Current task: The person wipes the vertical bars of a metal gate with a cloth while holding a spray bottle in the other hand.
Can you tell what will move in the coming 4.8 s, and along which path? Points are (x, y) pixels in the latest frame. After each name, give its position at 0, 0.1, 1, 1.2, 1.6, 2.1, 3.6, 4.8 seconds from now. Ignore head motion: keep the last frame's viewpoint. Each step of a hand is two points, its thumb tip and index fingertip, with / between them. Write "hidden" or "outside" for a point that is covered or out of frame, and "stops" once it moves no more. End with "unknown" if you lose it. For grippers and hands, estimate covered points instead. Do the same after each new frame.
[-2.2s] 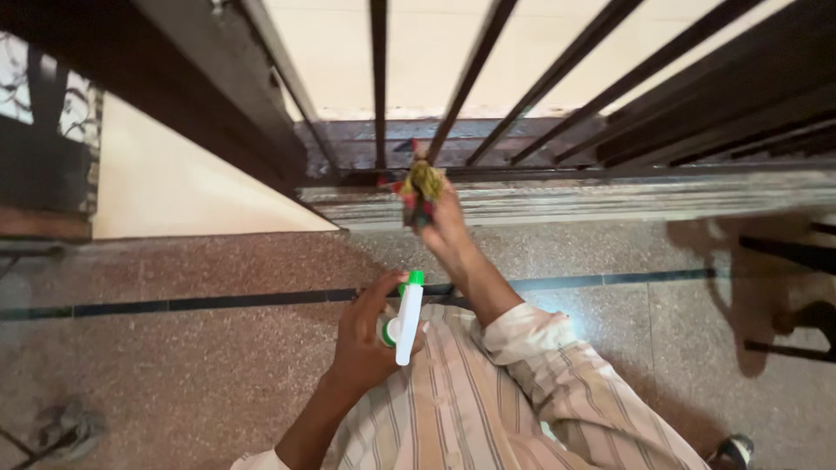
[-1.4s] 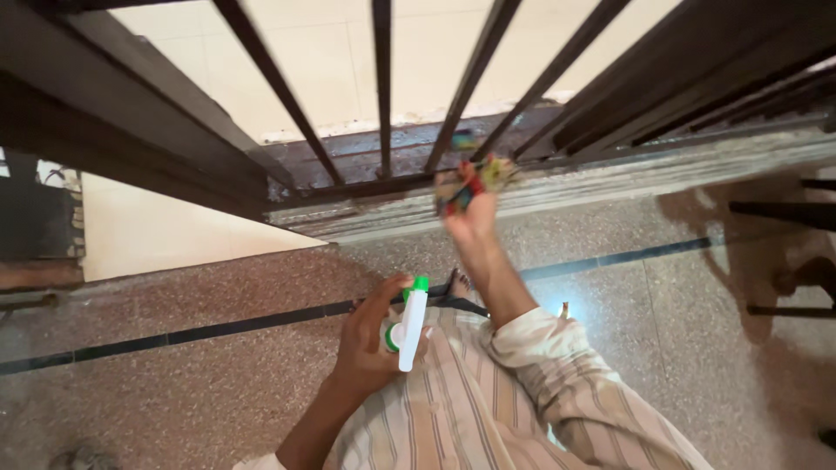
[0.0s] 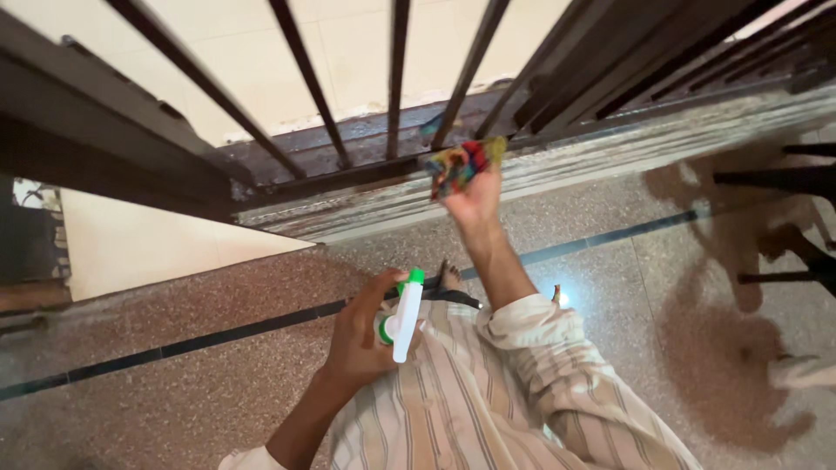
multicolored patterned cloth: (464, 162) (493, 153) (482, 188) (476, 171) (491, 165) (488, 165) (346, 187) (419, 160)
white and green spray bottle: (402, 320) (403, 321) (404, 317) (404, 320) (398, 325) (403, 323) (371, 336) (396, 330)
left hand: (420, 330)/(401, 275) (420, 330)/(401, 274) (419, 331)/(403, 268) (418, 334)/(400, 272) (409, 335)/(393, 275) (414, 335)/(399, 275) (392, 343)/(366, 288) (414, 332)/(392, 279)
right hand: (496, 142)/(471, 153) (523, 136)/(499, 137) (508, 197)/(482, 173) (488, 173)/(486, 148) (470, 178)/(471, 162) (455, 186)/(465, 182) (354, 205)/(346, 194) (457, 150)/(422, 129)

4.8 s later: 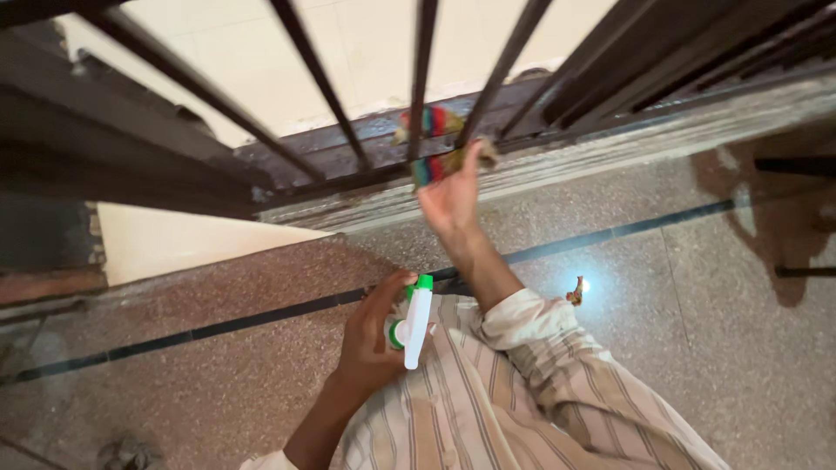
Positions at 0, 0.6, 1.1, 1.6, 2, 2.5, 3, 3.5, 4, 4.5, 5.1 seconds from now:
multicolored patterned cloth: (440, 154) (309, 205) (372, 197) (335, 130) (263, 58) (313, 129) (329, 158) (426, 158) (364, 49) (379, 151) (467, 157)
white and green spray bottle: (413, 326) (398, 335) (405, 332) (401, 337) (397, 331) (406, 331) (402, 337) (396, 343) (403, 343) (405, 339) (397, 335)
left hand: (431, 329)/(410, 275) (417, 345)/(394, 287) (418, 343)/(400, 285) (418, 343)/(390, 290) (412, 335)/(388, 283) (422, 343)/(400, 290) (418, 343)/(391, 289) (414, 349)/(389, 297) (420, 348)/(396, 296) (420, 345)/(399, 295) (414, 342)/(389, 290)
right hand: (479, 144)/(444, 122) (336, 175)/(304, 181) (374, 225)/(368, 201) (273, 154)/(268, 138) (158, 67)/(144, 54) (261, 156)/(265, 138) (292, 161)/(307, 161) (391, 183)/(390, 162) (313, 25)/(313, 42) (355, 153)/(355, 158) (439, 163)/(447, 132)

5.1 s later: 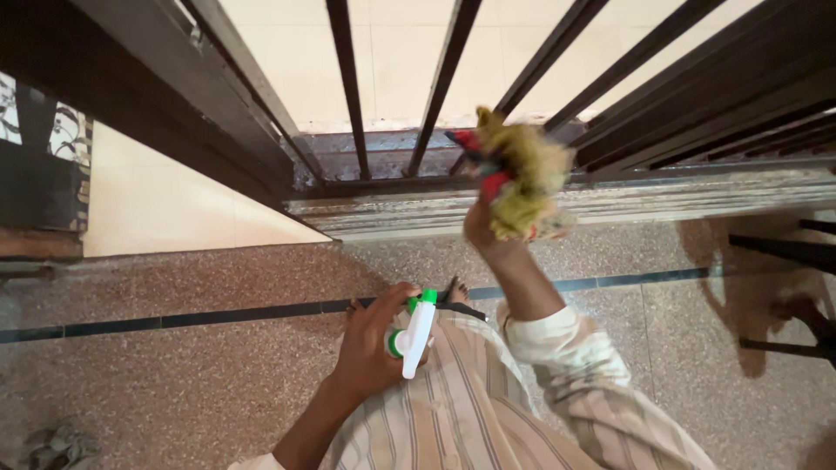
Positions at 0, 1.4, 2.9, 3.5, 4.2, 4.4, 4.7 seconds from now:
multicolored patterned cloth: (517, 172) (470, 192) (497, 154) (574, 172) (508, 170) (490, 194) (492, 202)
white and green spray bottle: (414, 337) (423, 331) (438, 332) stops
left hand: (429, 346)/(413, 291) (431, 343)/(424, 285) (446, 346)/(441, 287) (440, 344)/(435, 281) (446, 341)/(443, 281) stops
right hand: (488, 174)/(502, 146) (467, 196)/(459, 178) (468, 139)/(473, 148) (534, 176)/(541, 155) (469, 171)/(466, 161) (464, 203)/(465, 191) (462, 206)/(465, 197)

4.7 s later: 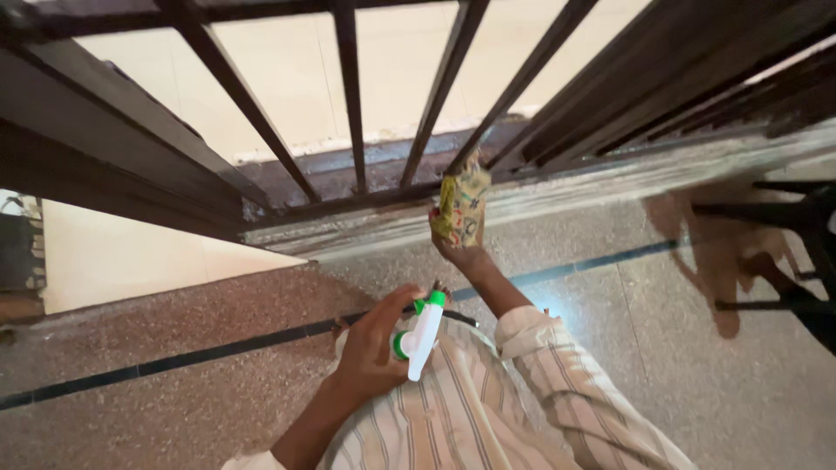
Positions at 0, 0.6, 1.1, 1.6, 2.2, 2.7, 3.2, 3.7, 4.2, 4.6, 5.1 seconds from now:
multicolored patterned cloth: (462, 202) (489, 149) (555, 91) (457, 194) (493, 142) (529, 96) (483, 201) (628, 127) (638, 127) (659, 122) (594, 80)
right hand: (434, 210)/(436, 201) (434, 151)/(464, 123) (454, 93)/(486, 55) (423, 203)/(441, 166) (430, 138)/(443, 121) (475, 93)/(491, 80) (431, 222)/(439, 202) (551, 123)/(572, 103) (599, 154)/(608, 120) (600, 128)/(619, 99) (635, 44)/(642, 14)

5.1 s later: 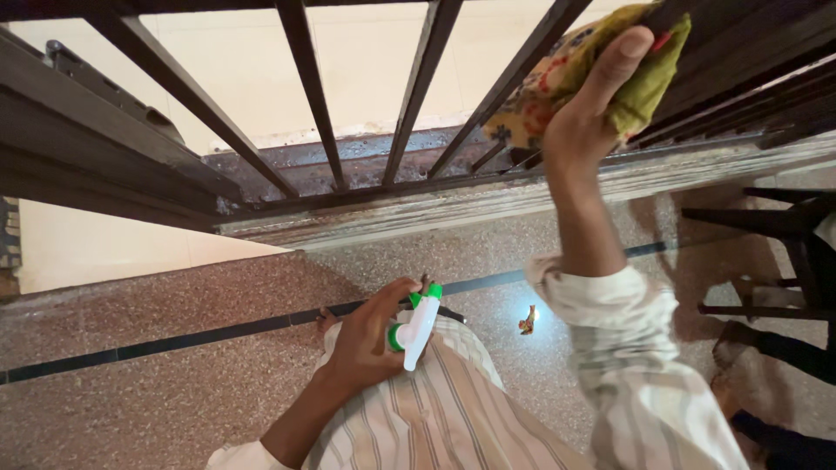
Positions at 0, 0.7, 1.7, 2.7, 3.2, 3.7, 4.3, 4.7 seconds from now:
multicolored patterned cloth: (594, 81) (485, 156) (492, 151) (528, 126) (456, 202) (458, 188) (460, 172) (468, 180)
white and green spray bottle: (415, 330) (410, 324) (414, 326) (414, 323) (417, 324) (422, 324) (427, 318) (423, 310)
left hand: (422, 353)/(413, 286) (427, 340)/(415, 280) (430, 337)/(415, 278) (428, 337)/(415, 279) (434, 333)/(422, 277) (436, 333)/(425, 275) (440, 331)/(429, 272) (438, 324)/(428, 266)
right hand: (637, 47)/(645, 16) (473, 139)/(466, 146) (459, 133)/(470, 134) (471, 127)/(468, 115) (432, 217)/(433, 193) (441, 206)/(436, 172) (450, 196)/(445, 169) (454, 211)/(450, 184)

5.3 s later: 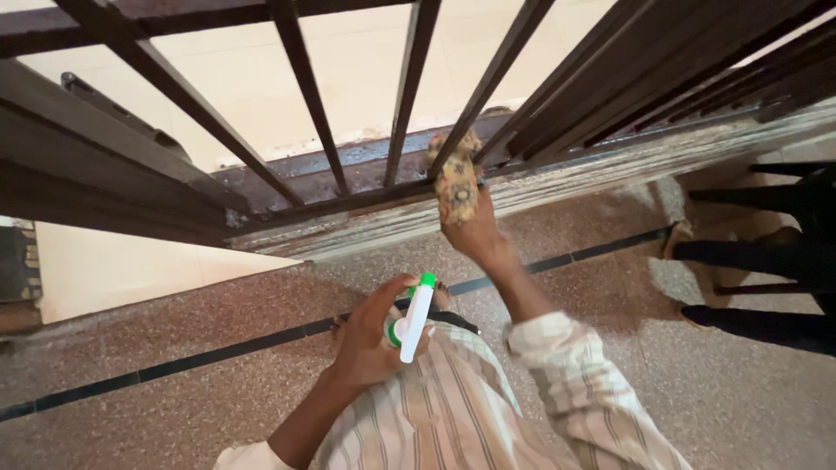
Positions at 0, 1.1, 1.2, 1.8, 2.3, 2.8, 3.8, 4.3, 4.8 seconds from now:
multicolored patterned cloth: (456, 178) (448, 170) (437, 162) (492, 199) (505, 179) (577, 127) (551, 69) (470, 143) (504, 142)
white and green spray bottle: (411, 322) (411, 323) (412, 324) (412, 324) (407, 327) (396, 326) (398, 324) (397, 331) (393, 330)
left hand: (429, 334)/(413, 276) (426, 335)/(410, 280) (426, 338)/(412, 282) (424, 343)/(414, 281) (420, 344)/(408, 281) (410, 340)/(392, 281) stops
right hand: (444, 202)/(438, 182) (437, 198)/(429, 170) (431, 193)/(418, 169) (517, 220)/(488, 186) (475, 244)/(496, 159) (558, 154)/(523, 116) (571, 40)/(546, 32) (470, 136)/(463, 127) (446, 160)/(528, 93)

